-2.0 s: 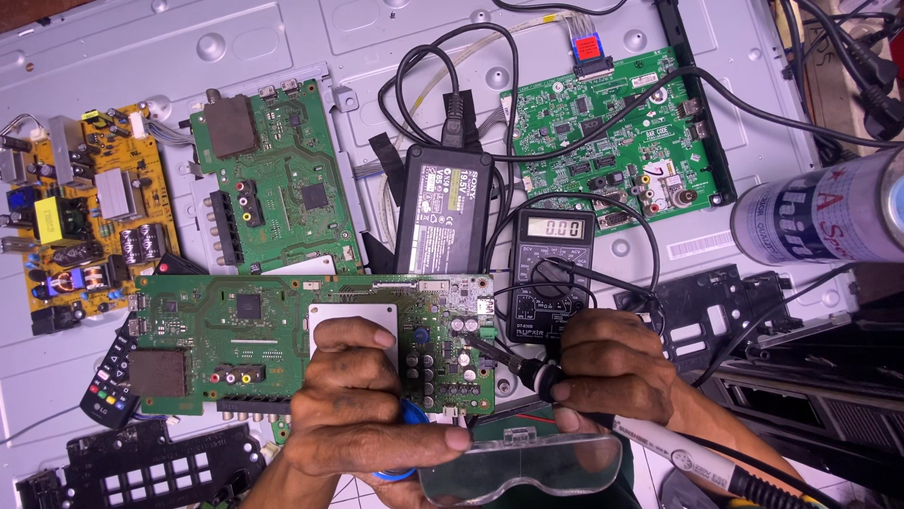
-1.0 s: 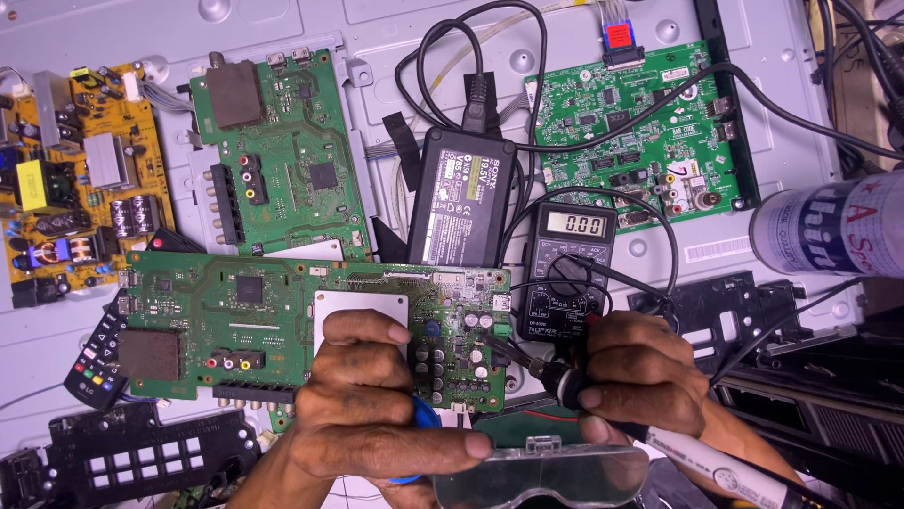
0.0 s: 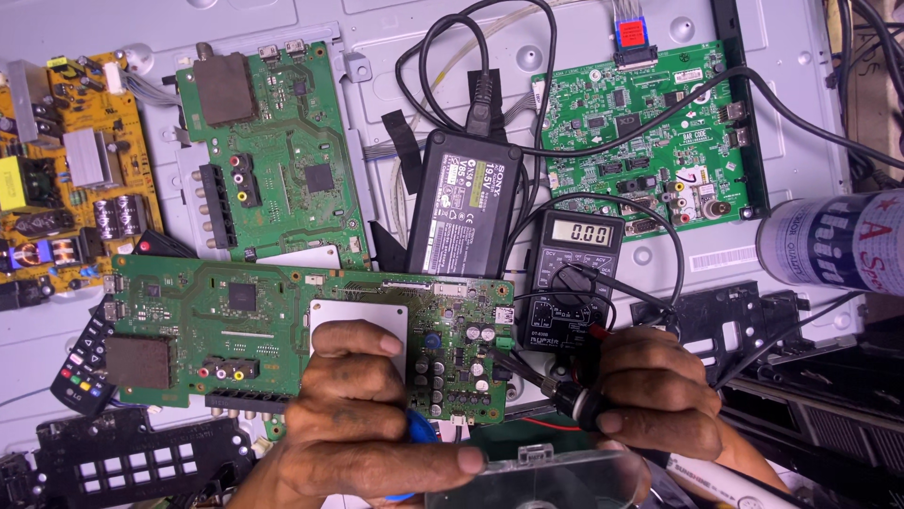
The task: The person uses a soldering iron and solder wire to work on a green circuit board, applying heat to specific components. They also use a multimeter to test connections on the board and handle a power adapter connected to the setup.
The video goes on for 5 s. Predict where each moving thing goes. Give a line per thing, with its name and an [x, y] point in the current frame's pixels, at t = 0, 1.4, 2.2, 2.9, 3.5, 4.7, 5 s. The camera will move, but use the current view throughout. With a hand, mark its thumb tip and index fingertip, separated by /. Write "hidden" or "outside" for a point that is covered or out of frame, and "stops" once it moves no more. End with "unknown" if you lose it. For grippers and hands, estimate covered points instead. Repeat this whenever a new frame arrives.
white and black soldering iron: [668, 462] [660, 464] [656, 464] [650, 470] [646, 474] stops
blue spool of solder wire: [411, 450] [393, 494] [390, 497] [399, 494] stops
clear plastic magnifier lens: [534, 482] outside outside outside stops
left hand: [452, 446]/[474, 471] [421, 498]/[465, 495] outside/[464, 501] outside/[467, 495] [425, 473]/[470, 489] [431, 508]/[467, 490] outside/[468, 493]
right hand: [618, 468]/[615, 423] [597, 447]/[597, 421] [600, 439]/[601, 419] [591, 437]/[591, 424] [587, 442]/[588, 429] [584, 443]/[589, 430] [596, 472]/[593, 433]

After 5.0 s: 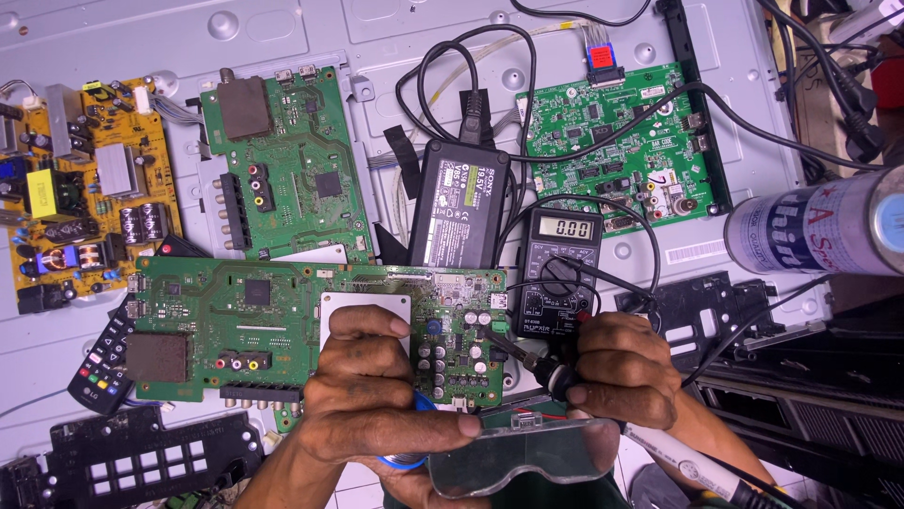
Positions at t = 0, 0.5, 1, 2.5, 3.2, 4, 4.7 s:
white and black soldering iron: [631, 431] [630, 432] [637, 433] [640, 438] [646, 433] [661, 420] [668, 411]
blue spool of solder wire: [410, 430] [409, 431] [409, 428] [413, 423] [429, 418] [403, 431] [400, 436]
clear plastic magnifier lens: [524, 454] [524, 455] [524, 452] [532, 445] [548, 443] [518, 457] [515, 461]
left hand: [458, 467]/[470, 435] [446, 446]/[470, 432] [461, 467]/[471, 428] [421, 445]/[470, 430] [438, 438]/[480, 422] [420, 422]/[465, 432] [414, 438]/[465, 433]
right hand: [584, 429]/[580, 397] [584, 416]/[578, 397] [591, 420]/[586, 399] [601, 451]/[589, 404] [613, 455]/[589, 399] [610, 412]/[606, 393] [612, 407]/[614, 386]

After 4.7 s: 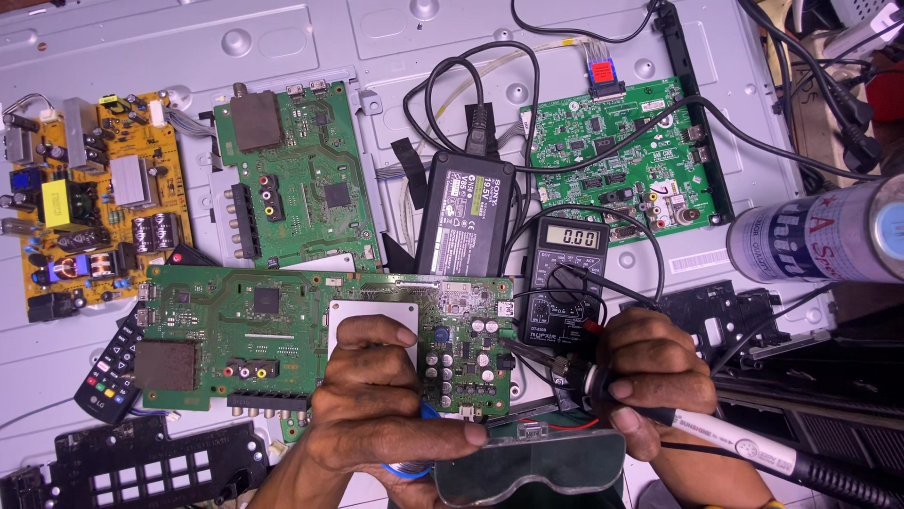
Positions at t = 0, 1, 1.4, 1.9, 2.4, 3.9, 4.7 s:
white and black soldering iron: [678, 418] [677, 415] [679, 415] [682, 416] [712, 397] [680, 391] [655, 415]
blue spool of solder wire: [414, 441] [411, 450] [411, 453] [410, 453] [333, 348] [389, 358] [420, 358]
clear plastic magnifier lens: [530, 465] [526, 462] [526, 463] [524, 459] [414, 257] [461, 245] [461, 245]
left hand: [429, 442]/[478, 439] [432, 422]/[475, 433] [434, 441]/[474, 436] [441, 425]/[475, 430] [378, 317]/[348, 264] [429, 342]/[420, 352] [440, 357]/[436, 361]
right hand: [622, 414]/[624, 393] [620, 411]/[616, 391] [624, 412]/[624, 390] [627, 410]/[624, 391] [655, 398]/[654, 375] [624, 382]/[614, 361] [578, 394]/[579, 375]

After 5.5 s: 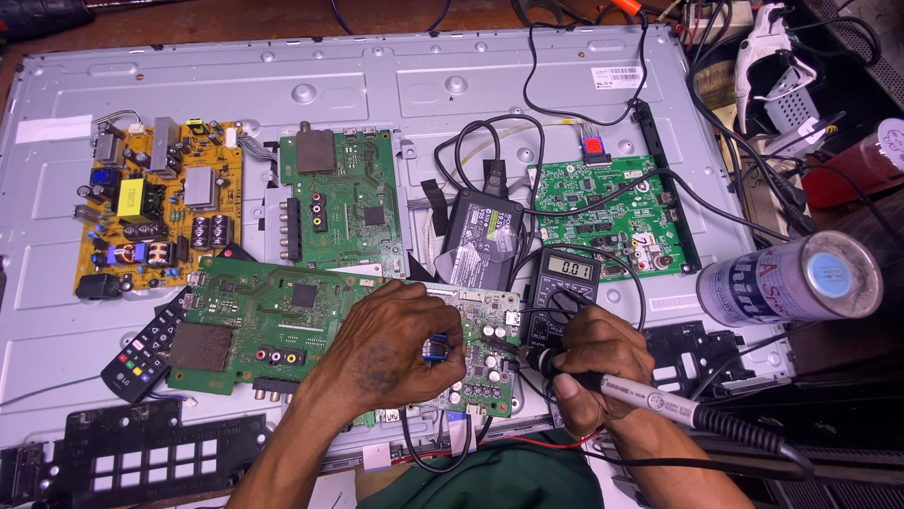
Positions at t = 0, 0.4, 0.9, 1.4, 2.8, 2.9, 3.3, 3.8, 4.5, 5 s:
white and black soldering iron: [624, 390] [620, 391] [620, 392] [620, 395] [630, 397] [629, 397] [623, 393] [622, 390] [621, 398] [613, 408]
left hand: [452, 349]/[447, 352] [455, 350]/[448, 350] [456, 354]/[450, 352] [459, 358]/[451, 353] [465, 350]/[461, 349] stops
right hand: [563, 373]/[566, 363] [560, 373]/[561, 362] [561, 376]/[562, 365] [561, 378]/[563, 367] [580, 382]/[580, 371] [578, 384]/[578, 371] [567, 378]/[565, 366] [568, 374]/[565, 362] [565, 382]/[561, 369] [562, 392]/[558, 375]

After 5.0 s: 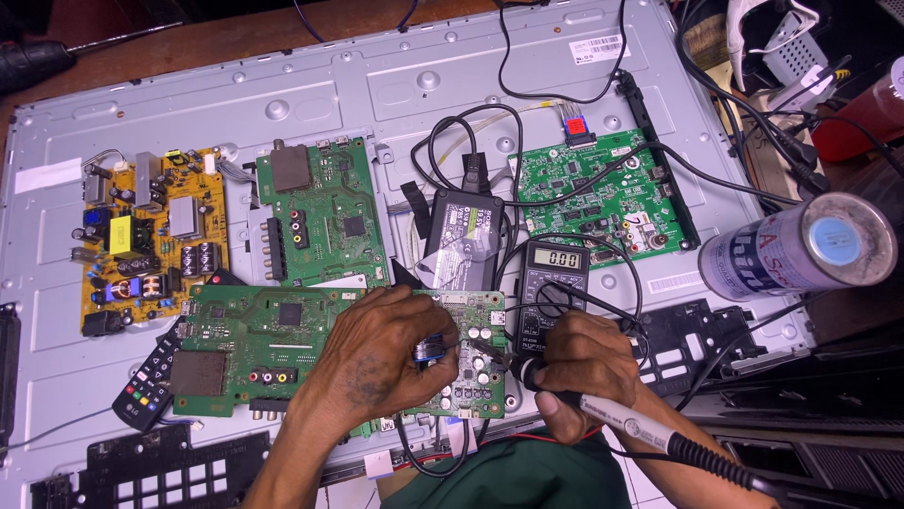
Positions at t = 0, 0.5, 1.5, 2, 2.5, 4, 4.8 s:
white and black soldering iron: [596, 407] [620, 418] [617, 401] stops
right hand: [543, 395]/[540, 377] [567, 402]/[565, 387] [560, 388]/[559, 374] [561, 387]/[560, 373] [559, 388]/[558, 374] [560, 385]/[558, 372] [565, 386]/[565, 376]

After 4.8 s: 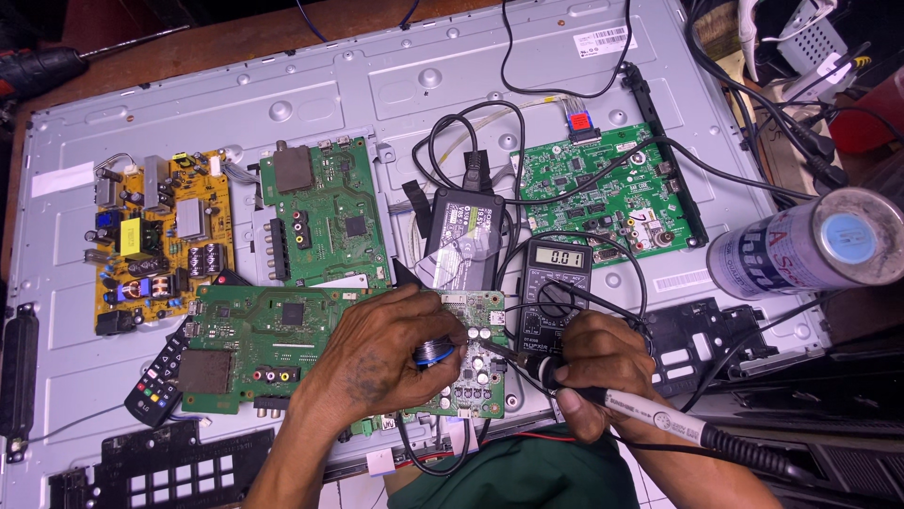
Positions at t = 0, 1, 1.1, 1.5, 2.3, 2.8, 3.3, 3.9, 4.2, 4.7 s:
white and black soldering iron: [620, 403] [617, 402] [617, 402] [619, 399] [619, 400] [618, 400] [641, 386] [640, 373] [627, 381] [622, 384]
blue spool of solder wire: [434, 352] [435, 349] [433, 349] [427, 346] [432, 348] [435, 344] [396, 339] [388, 358] [428, 356] [433, 350]
left hand: [459, 351]/[457, 348] [463, 347]/[461, 347] [464, 346]/[459, 345] [451, 344]/[449, 341] [463, 344]/[460, 346] [465, 342]/[462, 342] [427, 335]/[421, 332] [416, 347]/[411, 346] [453, 349]/[453, 342] [462, 343]/[461, 338]
right hand: [564, 388]/[565, 377] [559, 390]/[558, 375] [559, 390]/[559, 376] [560, 387]/[559, 373] [561, 389]/[559, 375] [558, 388]/[558, 374] [592, 381]/[586, 370] [585, 373]/[583, 358] [573, 376]/[570, 362] [563, 376]/[564, 363]

